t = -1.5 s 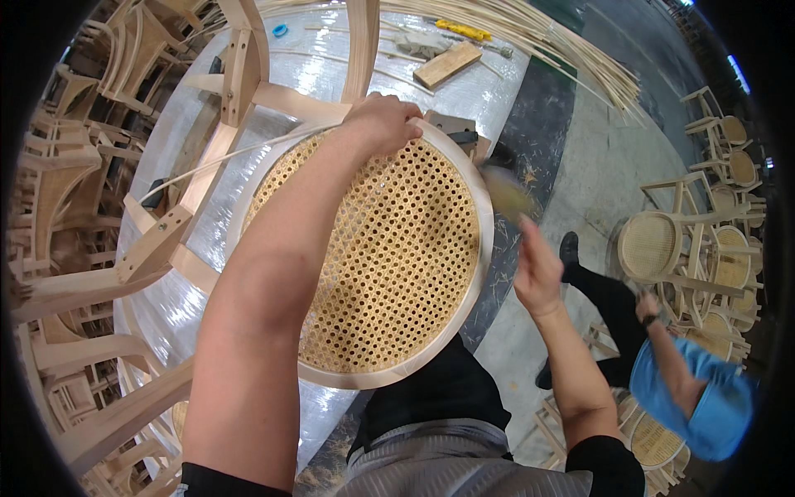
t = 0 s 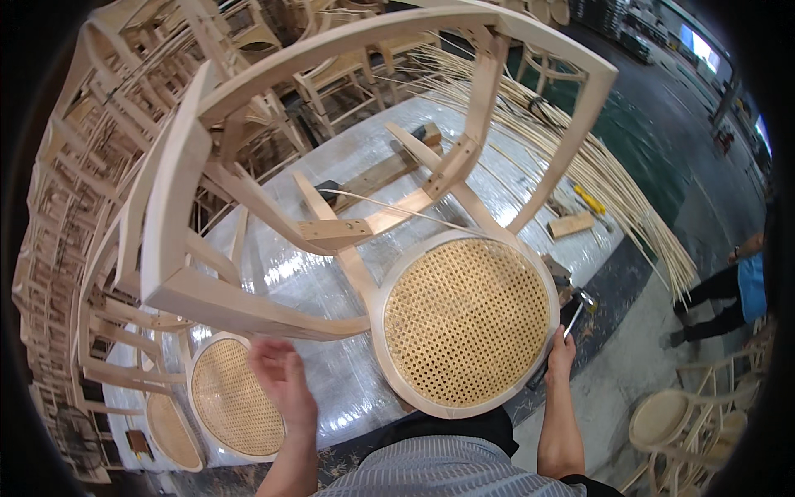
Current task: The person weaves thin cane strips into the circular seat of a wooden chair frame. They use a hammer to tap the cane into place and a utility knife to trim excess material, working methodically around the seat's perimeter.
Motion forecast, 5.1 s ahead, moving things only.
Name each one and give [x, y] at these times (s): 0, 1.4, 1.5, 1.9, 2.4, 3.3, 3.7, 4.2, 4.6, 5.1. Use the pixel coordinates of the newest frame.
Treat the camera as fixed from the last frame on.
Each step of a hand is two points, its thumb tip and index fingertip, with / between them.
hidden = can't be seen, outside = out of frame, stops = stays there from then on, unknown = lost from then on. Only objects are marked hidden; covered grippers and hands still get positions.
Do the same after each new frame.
wooden chair frame with round cane panel: [457, 298] [453, 291] [453, 289] [467, 285] [452, 291] [456, 291] [451, 300] [456, 319] [455, 318] [450, 324]
black and yellow mallet: [571, 323] [569, 310] [569, 313] [569, 313] [587, 201] [595, 97] [606, 164] [512, 369] [481, 397] [437, 378]
left hand: [297, 355]/[274, 336] [232, 241]/[215, 239] [237, 260]/[221, 261] [230, 284]/[220, 285] [252, 281]/[243, 282] [265, 277]/[272, 291] [257, 272]/[264, 283] [264, 258]/[269, 273] [297, 271]/[295, 279] [305, 271]/[306, 277]
right hand: [559, 323]/[550, 327] [577, 299]/[566, 301] [574, 303]/[562, 304] [568, 302]/[556, 309] [577, 197]/[566, 200] [592, 77]/[571, 76] [597, 152]/[584, 157] [519, 396]/[516, 391] [496, 421]/[489, 414] [462, 392]/[455, 377]

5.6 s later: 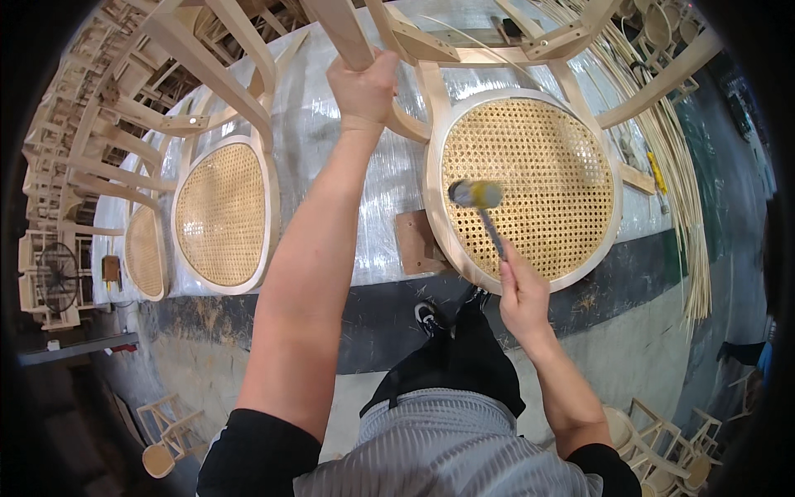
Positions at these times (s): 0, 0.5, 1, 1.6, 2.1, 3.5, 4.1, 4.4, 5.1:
black and yellow mallet: [488, 224] [553, 229] [487, 254] [520, 199] [523, 186] [499, 133] [571, 214] [631, 193] [673, 104]
left hand: [392, 50]/[390, 55] [394, 49]/[391, 54] [401, 45]/[397, 50] [399, 53]/[395, 55] [405, 53]/[400, 55] [394, 62]/[389, 64] [404, 62]/[398, 64] [394, 66]/[387, 64] [363, 82]/[360, 85]
right hand: [508, 266]/[509, 240] [519, 272]/[524, 246] [507, 282]/[509, 256] [512, 250]/[519, 221] [513, 229]/[518, 200] [500, 181]/[504, 154] [550, 239]/[553, 247] [618, 216]/[615, 233] [687, 86]/[665, 74]

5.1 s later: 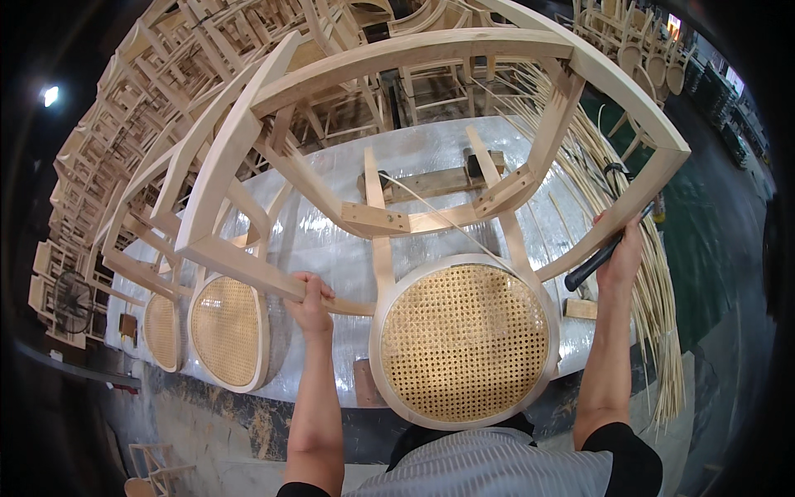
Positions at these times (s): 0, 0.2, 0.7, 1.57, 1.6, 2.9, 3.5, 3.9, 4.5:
black and yellow mallet: [617, 241] [633, 242] [547, 427] [477, 448] [477, 446] [493, 454] [555, 411] [603, 353] [583, 348]
thin cane strip: [447, 220] [447, 220] [447, 220] [447, 220] [447, 220] [447, 220] [447, 220] [455, 239] [448, 265]
left hand: [314, 277]/[312, 279] [315, 275]/[314, 279] [324, 260]/[324, 266] [324, 252]/[323, 261] [324, 253]/[323, 263] [331, 264]/[329, 264] [413, 308]/[415, 292] [453, 236]/[452, 226] [444, 269]/[434, 265]
right hand: [638, 212]/[613, 205] [645, 218]/[622, 211] [541, 432]/[540, 432] [476, 462]/[482, 447] [475, 463]/[482, 448] [485, 467]/[491, 455] [542, 427]/[544, 417] [595, 375]/[594, 365] [577, 370]/[575, 362]

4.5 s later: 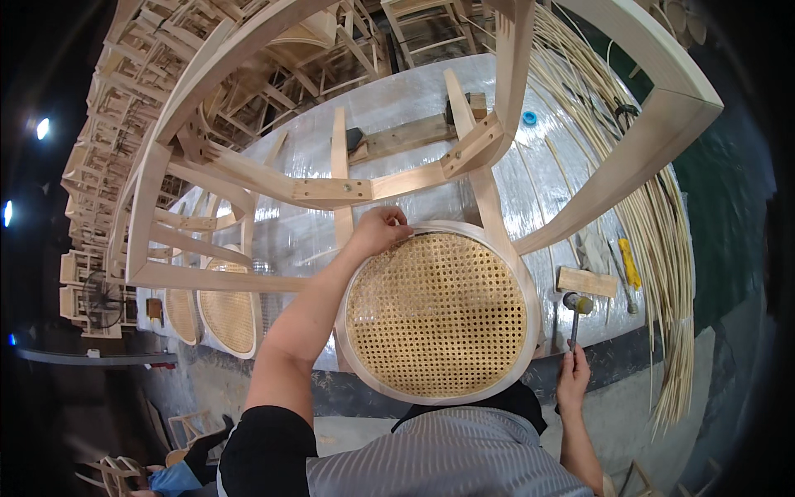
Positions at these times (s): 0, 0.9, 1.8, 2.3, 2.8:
black and yellow mallet: [575, 327] [581, 281] [575, 279] stops
thin cane strip: [416, 229] [400, 233] [409, 229] [399, 232] [395, 236]
right hand: [567, 350]/[567, 339] [580, 305]/[589, 291] [497, 259]/[493, 248] stops

